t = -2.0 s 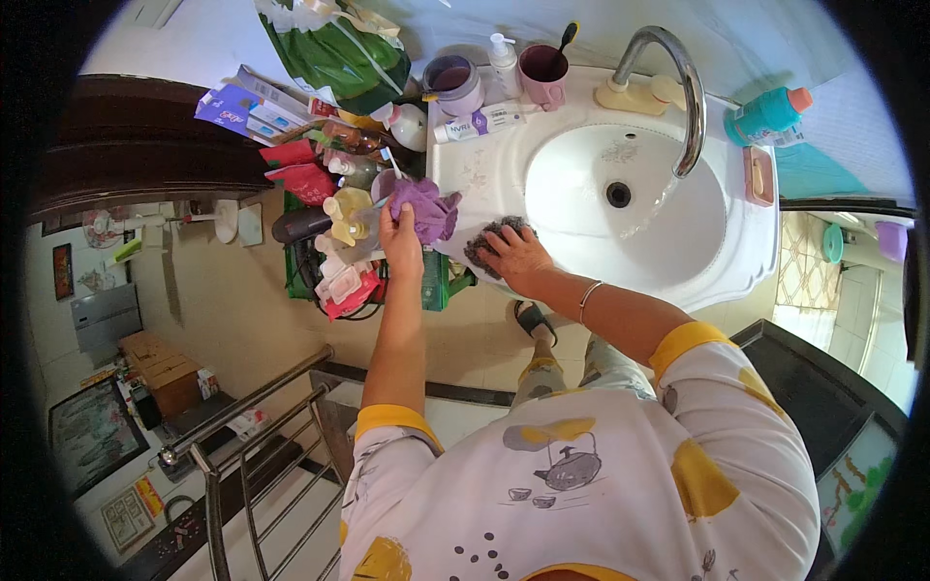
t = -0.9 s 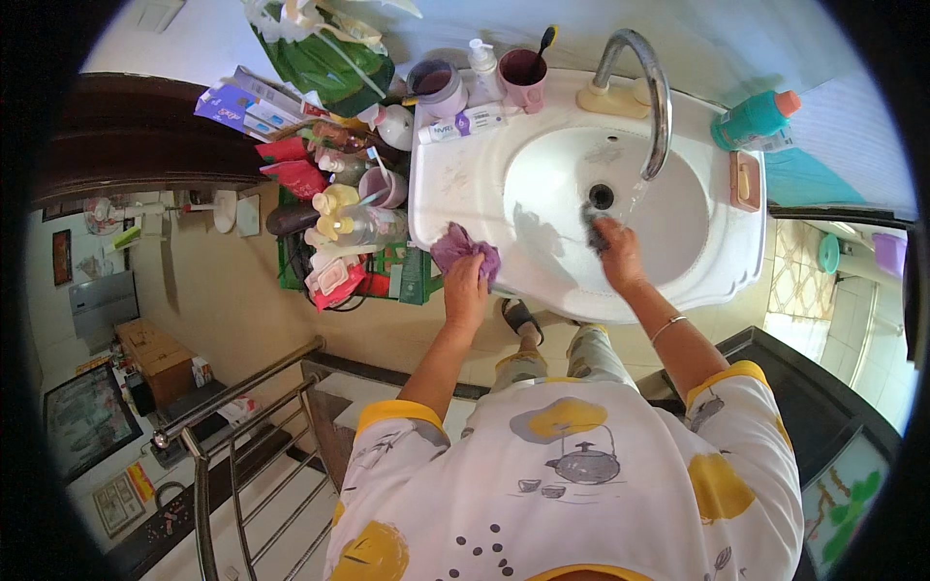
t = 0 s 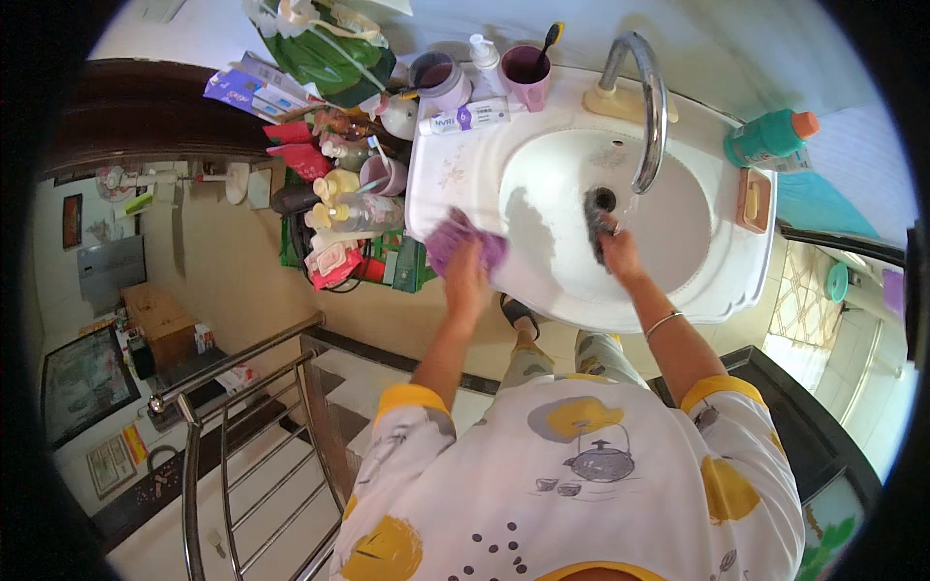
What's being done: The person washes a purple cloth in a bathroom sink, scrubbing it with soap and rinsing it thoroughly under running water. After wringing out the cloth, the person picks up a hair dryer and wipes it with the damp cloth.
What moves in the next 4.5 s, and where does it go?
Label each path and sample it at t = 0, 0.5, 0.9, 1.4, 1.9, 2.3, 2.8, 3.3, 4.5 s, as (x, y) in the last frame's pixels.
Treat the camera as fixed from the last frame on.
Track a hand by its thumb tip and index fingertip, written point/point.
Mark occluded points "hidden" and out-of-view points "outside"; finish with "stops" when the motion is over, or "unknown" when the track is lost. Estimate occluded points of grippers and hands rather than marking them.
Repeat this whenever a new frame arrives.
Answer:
purple cloth: (465, 244) (501, 144) (551, 130) (583, 183) (580, 117) (497, 182) (596, 307) (661, 309) (578, 198)
gray steel wool scrubber: (597, 229) (633, 242) (650, 237) (643, 243) (638, 251) (628, 249) (636, 226) (688, 257) (666, 149)
left hand: (476, 257)/(471, 238) (528, 158)/(532, 136) (583, 137)/(587, 115) (578, 176)/(582, 159) (578, 141)/(582, 122) (486, 195)/(484, 176) (584, 322)/(591, 298) (651, 322)/(664, 300) (572, 194)/(573, 185)
right hand: (602, 233)/(597, 215) (636, 238)/(635, 222) (652, 242)/(654, 227) (645, 246)/(645, 231) (641, 257)/(641, 240) (629, 248)/(624, 235) (644, 218)/(637, 214) (695, 284)/(693, 254) (663, 177)/(653, 150)

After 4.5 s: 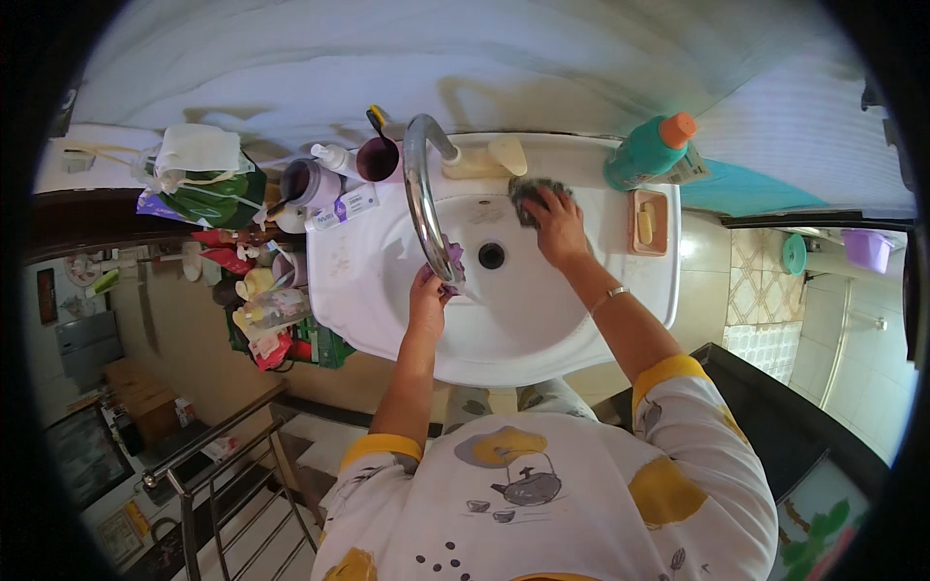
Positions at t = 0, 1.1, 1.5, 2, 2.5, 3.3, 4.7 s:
purple cloth: (453, 266) (497, 287) (529, 293) (560, 250) (537, 151) (538, 159) (565, 161)
gray steel wool scrubber: (535, 198) (496, 267) stops
left hand: (445, 264)/(450, 253) (480, 266)/(492, 263) (521, 268)/(525, 276) (529, 247)/(531, 242) (527, 270)/(518, 240) (440, 261)/(434, 243) (443, 234)/(454, 206)
right hand: (546, 221)/(532, 196) (509, 274)/(503, 269) (533, 267)/(530, 279) (595, 231)/(589, 237) (553, 178)/(540, 155) (535, 189)/(533, 168) (557, 185)/(568, 156)

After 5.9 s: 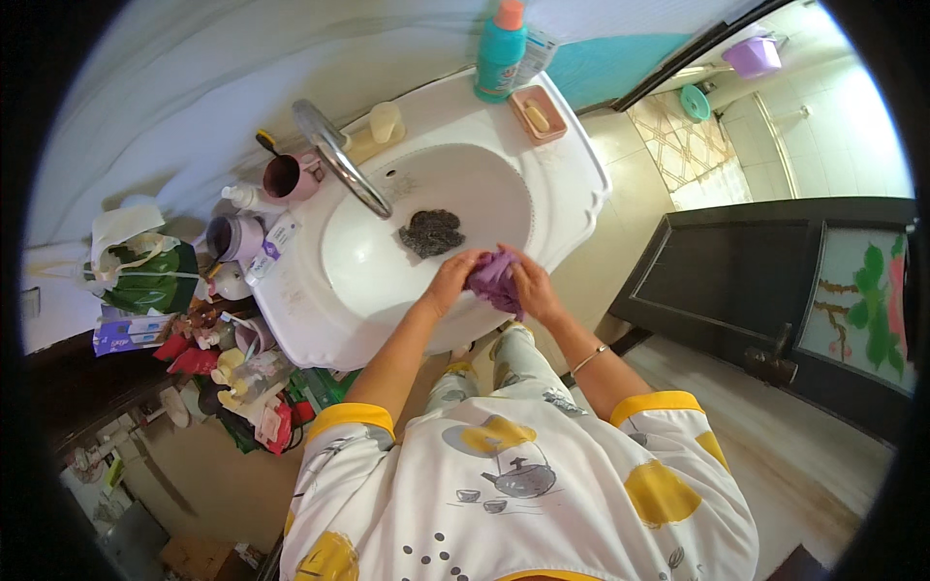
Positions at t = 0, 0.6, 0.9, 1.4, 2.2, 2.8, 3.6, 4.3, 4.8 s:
purple cloth: (494, 279) (554, 204) (540, 240) (561, 211) (407, 330) (310, 284) (479, 281) (368, 291) (322, 241)
left hand: (473, 254)/(486, 252) (518, 211)/(509, 192) (529, 259)/(529, 234) (553, 237)/(555, 219) (400, 355)/(381, 331) (315, 303)/(293, 282) (457, 301)/(455, 293) (355, 303)/(349, 290) (332, 278)/(325, 264)
right hand: (508, 265)/(499, 251) (589, 189)/(586, 171) (552, 271)/(557, 239) (567, 219)/(582, 197) (436, 352)/(417, 318) (336, 289)/(316, 262) (497, 275)/(498, 271) (378, 303)/(378, 297) (344, 247)/(335, 238)

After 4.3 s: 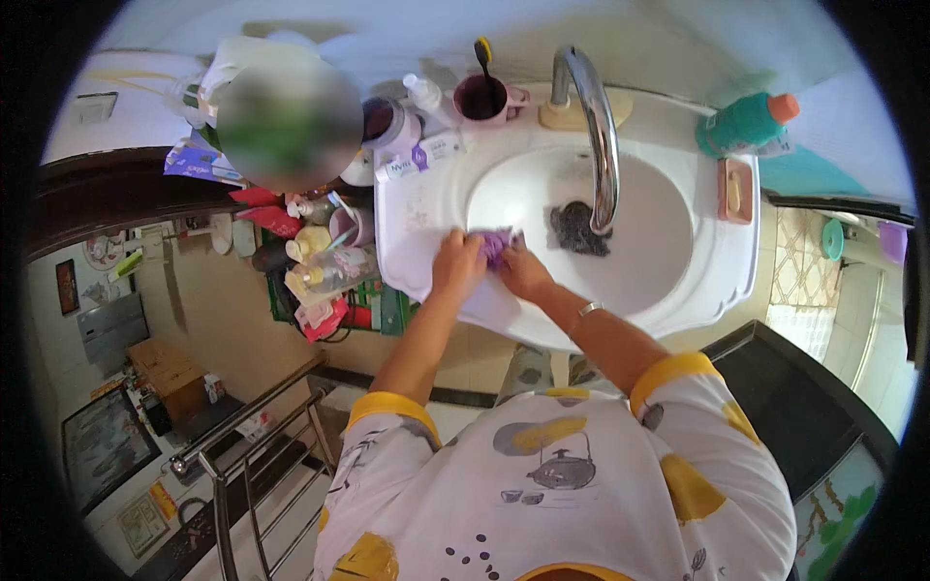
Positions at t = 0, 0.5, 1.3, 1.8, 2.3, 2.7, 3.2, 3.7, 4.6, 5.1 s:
purple cloth: (496, 248) (478, 178) (575, 303) (546, 171) (549, 286) (581, 259) (560, 286) (548, 296) (611, 286) (633, 238)
left hand: (478, 255)/(479, 238) (468, 218)/(469, 201) (561, 321)/(558, 311) (527, 196)/(528, 193) (508, 283)/(510, 277) (537, 261)/(537, 254) (509, 298)/(518, 286) (521, 351)/(531, 340) (578, 284)/(578, 263) (638, 286)/(629, 268)
right hand: (498, 264)/(499, 258) (498, 196)/(493, 183) (591, 303)/(590, 299) (555, 184)/(555, 178) (589, 297)/(587, 284) (623, 253)/(621, 256) (581, 310)/(581, 302) (585, 350)/(575, 345) (649, 256)/(644, 244) (652, 243)/(643, 220)

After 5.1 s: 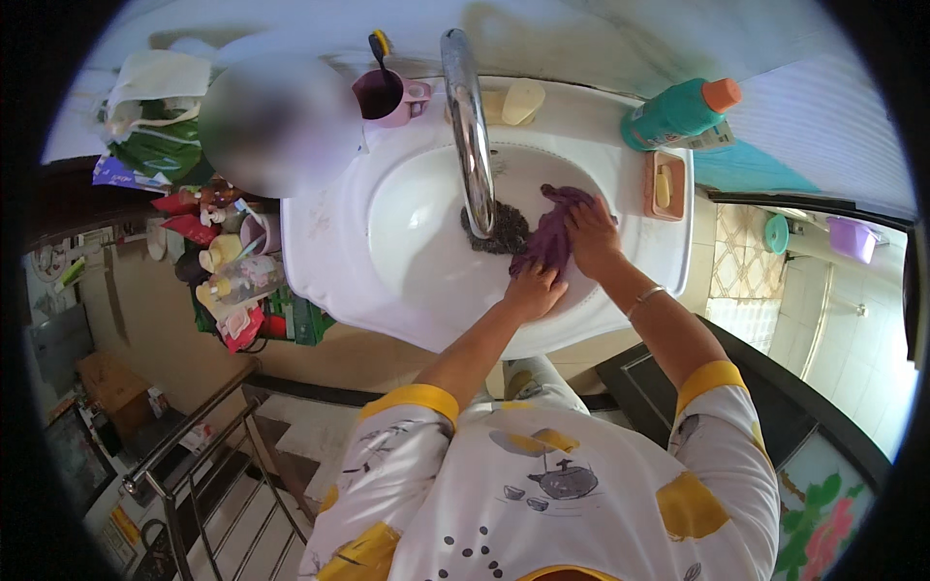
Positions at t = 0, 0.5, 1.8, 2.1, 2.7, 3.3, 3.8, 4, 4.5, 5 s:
purple cloth: (552, 235) (494, 280) (531, 200) (474, 265) (495, 239) (502, 225) (478, 179) (477, 179) (513, 180) (509, 184)
gray steel wool scrubber: (500, 228) (500, 228) (513, 240) (415, 261) (506, 201) stops
left hand: (558, 286)/(550, 267) (473, 290)/(469, 278) (504, 225)/(505, 220) (453, 273)/(455, 269) (442, 226)/(452, 225) (451, 207)/(463, 200) (430, 200)/(448, 188) (431, 199)/(447, 186) (467, 206)/(482, 194) (462, 211)/(478, 197)
right hand: (574, 240)/(564, 216) (522, 271)/(513, 262) (578, 220)/(579, 217) (495, 297)/(497, 290) (553, 219)/(532, 224) (537, 179)/(527, 178) (500, 112)/(485, 130) (504, 112)/(489, 129) (550, 105)/(535, 119) (543, 104)/(529, 118)

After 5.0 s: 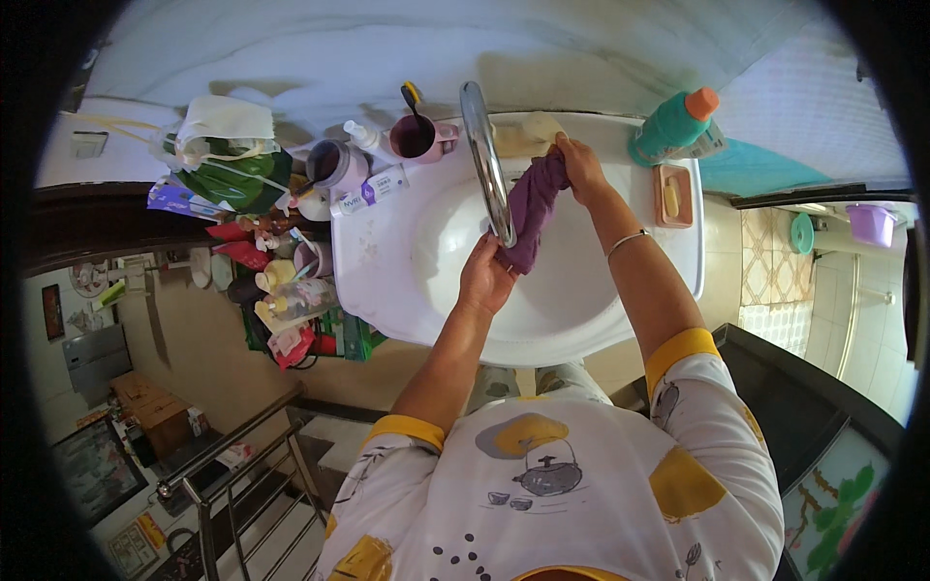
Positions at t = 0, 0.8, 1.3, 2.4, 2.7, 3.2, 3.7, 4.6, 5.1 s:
purple cloth: (533, 208) (520, 268) (498, 260) (520, 282) (536, 256) (502, 271) (524, 258) (522, 263) (510, 241)
left hand: (493, 233)/(507, 221) (500, 247)/(506, 244) (486, 238)/(499, 238) (506, 237)/(514, 239) (513, 231)/(532, 235) (492, 241)/(504, 244) (503, 253)/(513, 243) (490, 255)/(501, 251) (474, 250)/(490, 236)
right hand: (557, 134)/(547, 148) (530, 265)/(524, 257) (504, 254)/(509, 252) (513, 240)/(517, 246) (547, 222)/(532, 235) (503, 259)/(506, 258) (558, 242)/(542, 255) (542, 236)/(544, 245) (558, 165)/(554, 180)

